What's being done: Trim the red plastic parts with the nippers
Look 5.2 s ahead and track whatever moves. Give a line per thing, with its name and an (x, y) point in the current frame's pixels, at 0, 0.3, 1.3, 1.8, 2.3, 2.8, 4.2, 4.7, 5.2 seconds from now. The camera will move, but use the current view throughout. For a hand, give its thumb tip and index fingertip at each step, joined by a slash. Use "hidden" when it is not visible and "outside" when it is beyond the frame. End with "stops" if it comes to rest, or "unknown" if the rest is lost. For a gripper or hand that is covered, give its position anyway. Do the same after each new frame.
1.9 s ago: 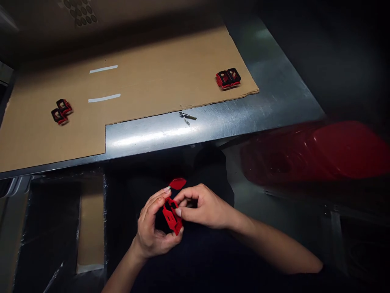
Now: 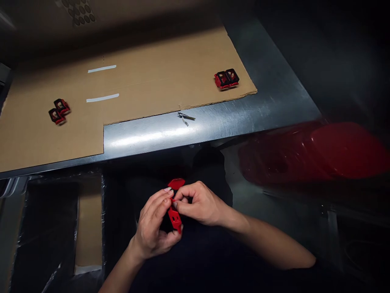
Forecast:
red and black plastic frame: (174, 216) (175, 217) (176, 219) (176, 219) (176, 220) (177, 223) stops
left hand: (177, 219)/(171, 198) (178, 221)/(172, 198) (175, 222)/(173, 201) (176, 222)/(173, 200) (175, 223)/(174, 200) (179, 225)/(177, 201) (180, 228)/(178, 202) stops
right hand: (178, 204)/(176, 210) (182, 205)/(176, 215) (180, 209)/(179, 216) (183, 208)/(178, 216) (184, 209)/(178, 216) (184, 211)/(180, 218) (182, 211)/(183, 218) (178, 212)/(181, 217) (183, 212)/(180, 214)

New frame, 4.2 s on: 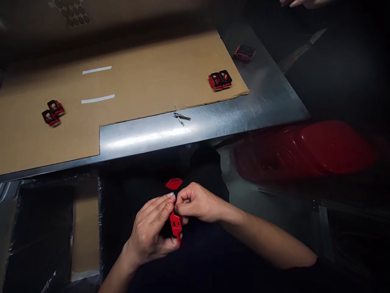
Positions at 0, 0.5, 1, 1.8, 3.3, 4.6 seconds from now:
red and black plastic frame: (175, 222) (174, 222) (175, 222) (176, 225) (172, 222) (167, 216)
left hand: (177, 227)/(175, 201) (178, 228)/(174, 201) (177, 228)/(173, 202) (177, 231)/(175, 204) (176, 229)/(169, 200) (174, 226)/(160, 199)
right hand: (179, 210)/(180, 217) (175, 212)/(178, 216) (180, 211)/(177, 213) (179, 214)/(179, 214) (182, 219)/(176, 210) (180, 216)/(167, 202)

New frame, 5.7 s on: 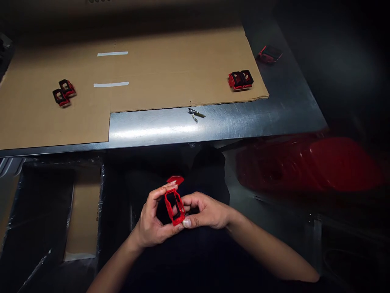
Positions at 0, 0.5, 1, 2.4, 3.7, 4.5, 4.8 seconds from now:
red and black plastic frame: (174, 207) (174, 206) (174, 205) (173, 211) (181, 211) stops
small metal nippers: (196, 114) (196, 114) (196, 114) (196, 114) (197, 216) (193, 220) (193, 221)
left hand: (183, 226)/(167, 189) (181, 226)/(166, 187) (182, 224)/(166, 186) (177, 216)/(169, 188) (183, 223)/(178, 187) (184, 223)/(177, 188) (187, 227)/(177, 188)
right hand: (184, 227)/(172, 217) (183, 227)/(173, 215) (183, 224)/(174, 220) (195, 134)/(206, 118) (203, 222)/(198, 222) (199, 227)/(194, 226) (199, 230)/(193, 227)

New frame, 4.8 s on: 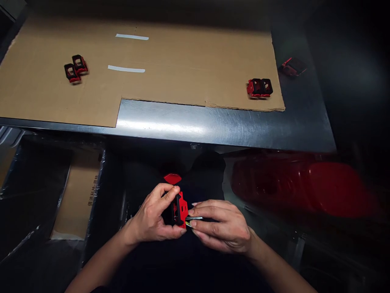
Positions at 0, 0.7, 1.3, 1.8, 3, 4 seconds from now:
red and black plastic frame: (180, 209) (179, 208) (158, 202) (157, 204) (161, 195) (156, 190)
small metal nippers: (193, 221) (192, 221) (208, 148) (205, 111) stops
left hand: (184, 225)/(181, 185) (184, 222)/(181, 184) (165, 225)/(156, 182) (161, 230)/(150, 181) (166, 214)/(151, 177) (154, 197)/(149, 180)
right hand: (198, 230)/(192, 226) (195, 228)/(191, 227) (209, 159)/(217, 145) (211, 121)/(217, 112) (169, 216)/(168, 199) (165, 197)/(163, 190)

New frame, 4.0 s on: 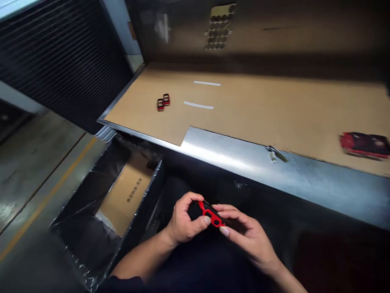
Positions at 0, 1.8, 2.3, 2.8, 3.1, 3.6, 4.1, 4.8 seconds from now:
red and black plastic frame: (377, 146) (377, 146) (377, 146) (308, 151) (232, 210) (227, 230) (224, 230) (222, 230)
red and black plastic frame: (355, 144) (355, 144) (355, 144) (294, 147) (224, 189) (211, 212) (206, 217) (203, 230)
right hand: (221, 226)/(218, 217) (221, 194)/(221, 196) (362, 163)/(368, 157) (303, 156)/(333, 140) (235, 219)/(266, 194) (226, 259)/(236, 207) (224, 256)/(233, 207) (223, 259)/(232, 209)

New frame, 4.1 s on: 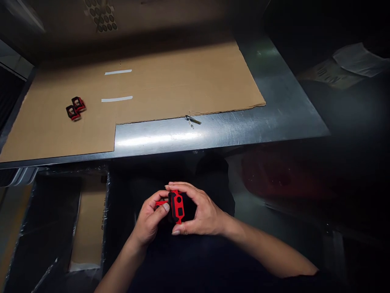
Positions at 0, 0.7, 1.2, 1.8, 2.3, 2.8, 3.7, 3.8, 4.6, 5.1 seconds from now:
red and black plastic frame: (161, 204) (162, 218) (163, 218) (163, 220) (150, 209) (160, 214) (162, 218) (163, 219) (165, 218) (164, 215)
left hand: (169, 202)/(173, 196) (174, 219)/(175, 198) (177, 216)/(178, 210) (174, 216)/(173, 197) (159, 202)/(157, 187) (179, 219)/(160, 186) (172, 211)/(156, 210) (172, 211)/(158, 215) (185, 226)/(159, 190) (179, 218)/(171, 190)
right hand: (172, 236)/(168, 188) (172, 238)/(168, 190) (171, 231)/(168, 189) (183, 216)/(179, 213) (178, 218)/(178, 215) (177, 215)/(175, 216) (179, 217)/(176, 201) (181, 217)/(176, 202) (181, 207)/(178, 205) (180, 207)/(174, 202)

